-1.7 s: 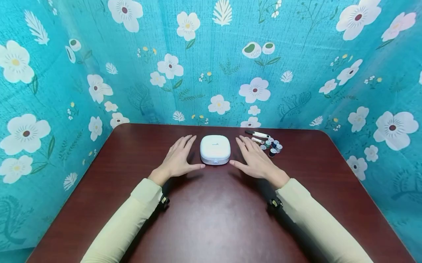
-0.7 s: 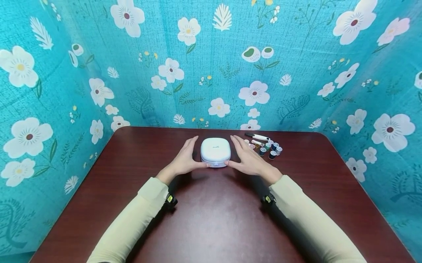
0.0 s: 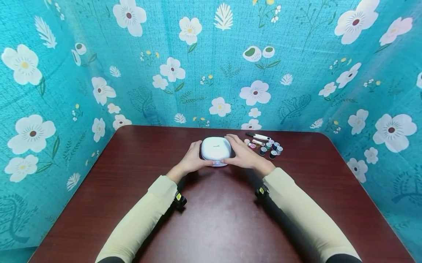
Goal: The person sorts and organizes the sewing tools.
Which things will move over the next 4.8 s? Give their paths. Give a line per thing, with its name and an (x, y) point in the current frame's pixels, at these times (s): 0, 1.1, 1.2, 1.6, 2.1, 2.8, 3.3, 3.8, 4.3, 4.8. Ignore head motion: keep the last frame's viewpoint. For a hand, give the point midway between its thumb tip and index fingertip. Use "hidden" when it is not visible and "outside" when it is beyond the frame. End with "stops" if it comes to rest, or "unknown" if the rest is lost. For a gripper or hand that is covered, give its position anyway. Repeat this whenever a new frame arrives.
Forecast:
right hand: (226, 148) (221, 151) (221, 151) (220, 151) (220, 150) (221, 148) (219, 144) (221, 142) (224, 135) (225, 135)

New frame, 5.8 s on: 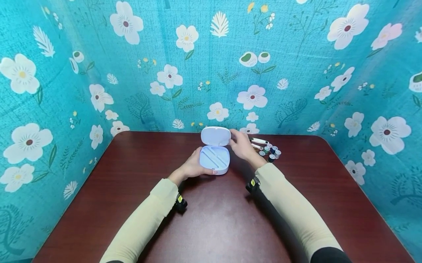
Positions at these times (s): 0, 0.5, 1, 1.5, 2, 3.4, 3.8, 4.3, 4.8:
right hand: (231, 136) (232, 132) (232, 130) (233, 131) (233, 134) (218, 156) stops

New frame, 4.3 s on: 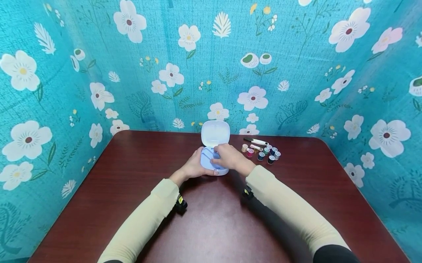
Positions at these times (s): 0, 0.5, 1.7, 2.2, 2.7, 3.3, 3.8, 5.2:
light blue inner tray: (214, 159) (215, 158) (215, 158) (216, 156) (217, 158) (221, 160) (226, 163) (231, 181)
right hand: (216, 159) (216, 158) (216, 156) (218, 154) (221, 155) (223, 157) (228, 161) (232, 178)

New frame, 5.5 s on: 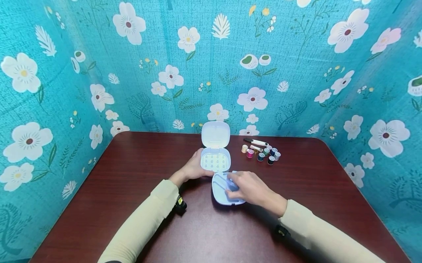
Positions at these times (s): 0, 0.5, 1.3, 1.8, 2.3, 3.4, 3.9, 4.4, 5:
light blue inner tray: (229, 188) (223, 195) stops
right hand: (229, 186) (223, 192) (220, 197) (225, 190) (247, 173) (275, 160) stops

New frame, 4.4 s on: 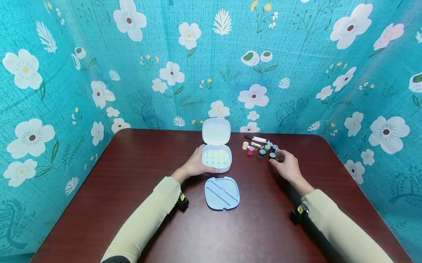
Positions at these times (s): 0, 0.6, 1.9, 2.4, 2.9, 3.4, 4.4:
black thread spool: (272, 157) (271, 157) (261, 159) (256, 158) (249, 156) (244, 155) (232, 154)
right hand: (277, 156) (276, 156) (265, 158) (259, 157) (253, 155) (247, 153) (236, 153)

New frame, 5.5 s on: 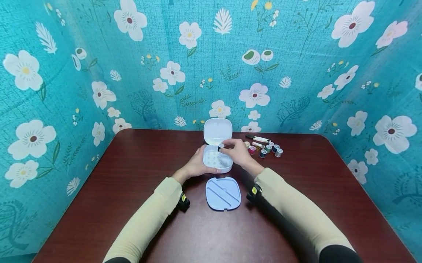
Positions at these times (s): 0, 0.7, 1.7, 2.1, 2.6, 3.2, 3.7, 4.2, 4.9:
black thread spool: (221, 148) (211, 149) stops
right hand: (224, 147) (215, 149) (213, 151) (212, 151) (212, 150) (213, 151) (219, 152) (224, 154) (233, 156)

